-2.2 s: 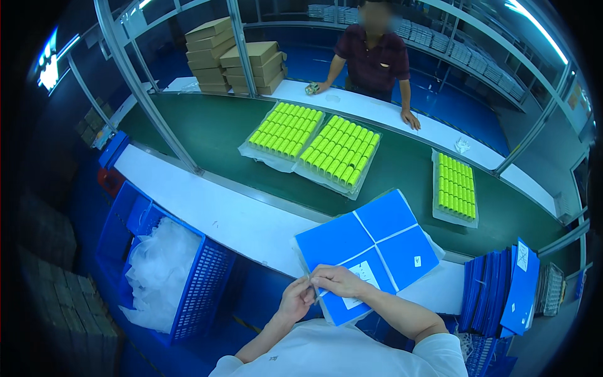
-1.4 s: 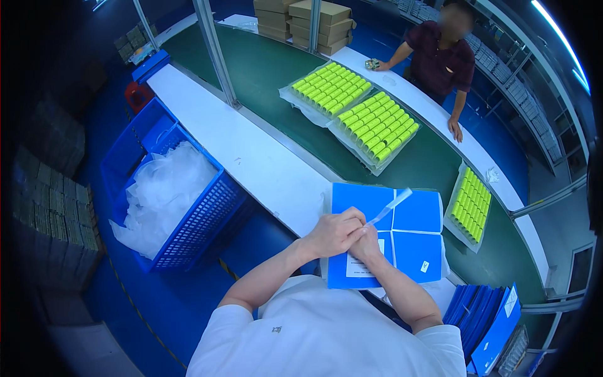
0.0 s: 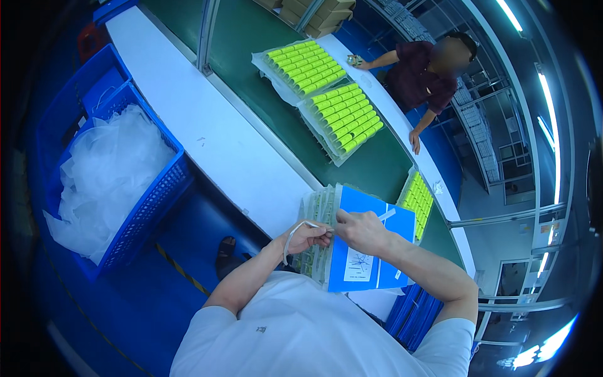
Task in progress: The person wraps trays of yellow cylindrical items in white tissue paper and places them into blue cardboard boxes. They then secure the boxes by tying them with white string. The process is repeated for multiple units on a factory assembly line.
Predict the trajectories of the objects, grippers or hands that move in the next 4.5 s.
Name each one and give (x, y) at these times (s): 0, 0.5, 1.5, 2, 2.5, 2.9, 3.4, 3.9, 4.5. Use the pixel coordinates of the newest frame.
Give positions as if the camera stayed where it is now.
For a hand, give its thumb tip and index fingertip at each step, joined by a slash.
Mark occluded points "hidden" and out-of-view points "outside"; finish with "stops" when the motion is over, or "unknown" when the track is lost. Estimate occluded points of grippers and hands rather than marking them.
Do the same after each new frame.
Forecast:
blue-covered bundle of trays: (367, 240) (369, 242) (388, 246) (374, 252) (376, 249) (372, 251) (360, 260) (290, 366) outside
white tying string: (330, 228) (330, 228) (320, 246) (427, 234) (400, 273) (386, 253) (368, 252) (292, 366) outside
left hand: (324, 229)/(329, 232) (333, 227)/(332, 222) (326, 240)/(320, 240) (480, 217)/(469, 217) (434, 259)/(424, 262) (369, 196)/(362, 190) (329, 211)/(336, 210) (317, 333)/(317, 329) (239, 366)/(240, 361)
right hand: (340, 236)/(343, 232) (337, 221)/(338, 221) (348, 214)/(345, 203) (396, 258)/(398, 254) (387, 266)/(391, 249) (413, 291)/(421, 285) (371, 251)/(364, 254) (301, 365)/(294, 360) outside/(200, 373)

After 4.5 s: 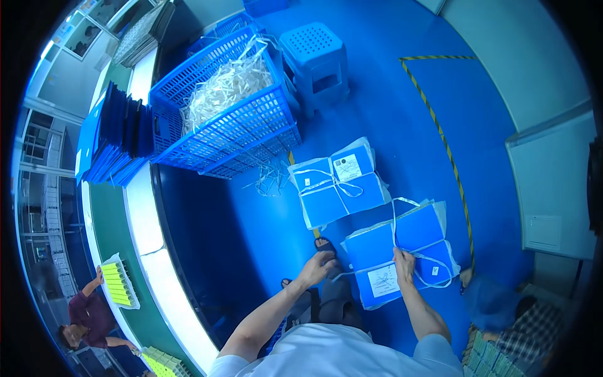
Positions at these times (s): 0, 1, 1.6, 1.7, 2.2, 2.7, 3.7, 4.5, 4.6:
blue-covered bundle of trays: (398, 254) (329, 247) hidden hidden hidden hidden hidden hidden hidden
tray stack of yellow cylinders: (164, 364) (164, 364) (164, 364) (167, 371) (165, 360) (161, 365) (182, 335) (148, 282) (148, 282)
left hand: (334, 262)/(332, 254) (247, 328)/(246, 326) outside outside outside/(186, 371) outside/(200, 376) (207, 356)/(210, 345) outside outside
right hand: (395, 248)/(395, 259) (303, 244)/(303, 246) (170, 345)/(176, 341) (165, 347)/(172, 343) (154, 344)/(163, 342) (172, 354)/(174, 342) (163, 296)/(172, 296) (107, 262)/(113, 256) (109, 276)/(113, 273)

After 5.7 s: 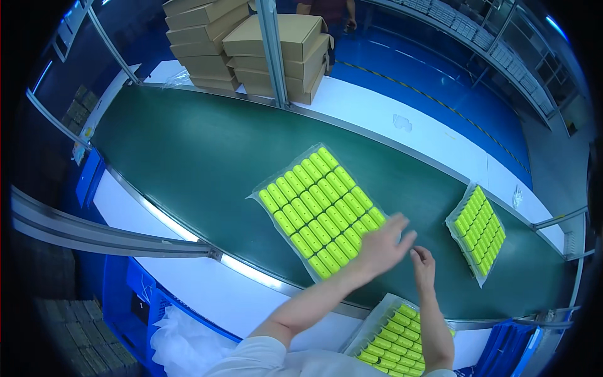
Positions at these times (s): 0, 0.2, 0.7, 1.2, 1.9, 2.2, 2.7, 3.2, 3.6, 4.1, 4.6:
tray stack of yellow cylinders: (322, 213) (318, 212) (318, 231) (257, 308) (270, 314) stops
white tissue sheet: hidden hidden hidden hidden (162, 354) (167, 354) outside outside (427, 365) (420, 358) (428, 355)
left hand: (403, 227)/(394, 209) (271, 157)/(266, 160) (265, 226)/(269, 231) (215, 312)/(220, 307) (173, 343)/(173, 340) (171, 366)/(160, 355) (201, 360)/(181, 344) (393, 343)/(395, 332) (427, 348)/(446, 335) (400, 359)/(404, 337) (201, 305)/(196, 295)
right hand: (416, 256)/(417, 253) (359, 272)/(359, 268) (374, 249)/(363, 247) (312, 316)/(311, 310) outside/(224, 376) (190, 362)/(192, 351) outside outside outside/(408, 376) outside (359, 329)/(363, 314)

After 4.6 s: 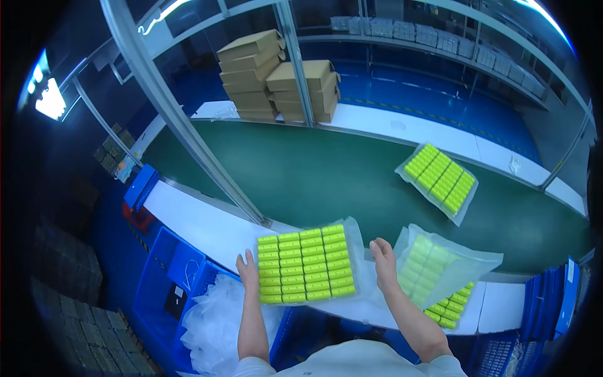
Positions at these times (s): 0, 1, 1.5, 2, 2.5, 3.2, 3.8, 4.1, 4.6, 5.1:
tray stack of yellow cylinders: (305, 265) (305, 265) (305, 265) (305, 265) (305, 265) (321, 264) (474, 286) (467, 287) (469, 288) (472, 295)
white tissue sheet: (440, 267) (452, 273) (455, 284) (444, 285) (449, 285) (449, 285) hidden hidden hidden hidden
left hand: (252, 251)/(246, 252) (431, 308)/(441, 283) (423, 287)/(433, 269) (430, 255)/(428, 234) (257, 249)/(257, 252) (260, 258)/(279, 251) (434, 252)/(435, 257) (432, 250)/(428, 255) (416, 255)/(419, 258) (431, 294)/(436, 289)
right hand: (375, 242)/(377, 239) (460, 295)/(471, 292) (478, 300)/(489, 290) (440, 305)/(452, 291) (418, 270)/(423, 256) (376, 248)/(362, 253) (502, 299)/(491, 294) (492, 304)/(481, 299) (486, 325)/(481, 314) (502, 297)/(487, 292)

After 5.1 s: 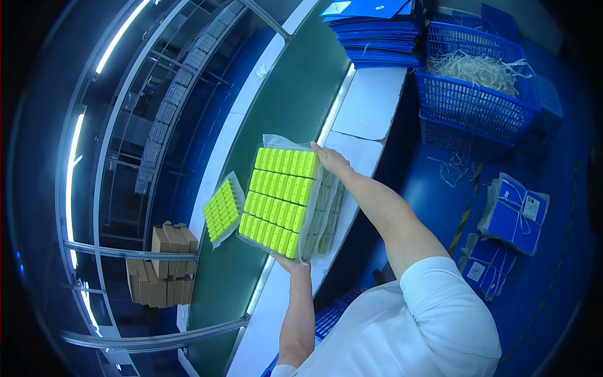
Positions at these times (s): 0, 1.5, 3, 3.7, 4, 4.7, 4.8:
white tissue sheet: hidden hidden (299, 346) (293, 334) (281, 342) (265, 280) (266, 273)
left hand: (269, 245)/(279, 231) (284, 254)/(290, 247) (294, 339)/(295, 339) (328, 344)/(333, 340) (285, 345)/(286, 340) (249, 278)/(241, 270) (268, 270)/(264, 252)
right hand: (312, 144)/(319, 153) (340, 158)/(340, 167) (311, 301)/(316, 296) (280, 326)/(284, 324) (277, 335)/(280, 336) (262, 263)/(260, 261) (261, 254)/(256, 252)

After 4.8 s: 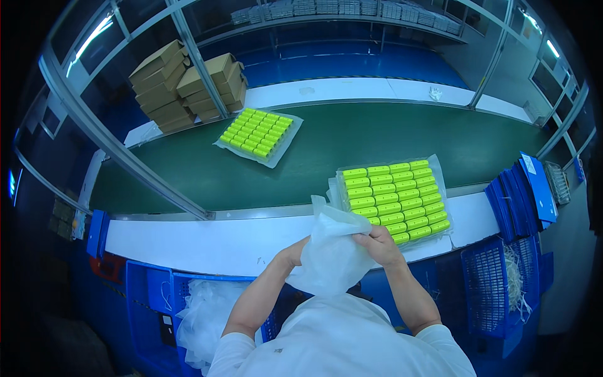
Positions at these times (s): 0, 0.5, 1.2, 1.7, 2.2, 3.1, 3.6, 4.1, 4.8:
tray stack of yellow cylinders: (256, 134) (256, 134) (256, 134) (256, 134) (256, 134) (251, 144) (277, 162) (277, 212) (279, 220)
white tissue sheet: (333, 250) (361, 214) (383, 196) (388, 205) (398, 205) (415, 198) stops
left hand: (336, 248)/(342, 227) (337, 196)/(336, 198) (353, 171)/(346, 175) (358, 168)/(351, 153) (386, 212)/(380, 183) (257, 172)/(250, 175) (262, 192)/(256, 187) (233, 246)/(222, 251) (260, 249)/(263, 247)
right hand: (356, 235)/(348, 225) (407, 207)/(395, 204) (433, 191)/(430, 191) (444, 198)/(446, 201) (452, 186)/(456, 180) (281, 128)/(293, 128) (305, 185)/(316, 193) (288, 250)/(291, 258) (312, 231)/(303, 240)

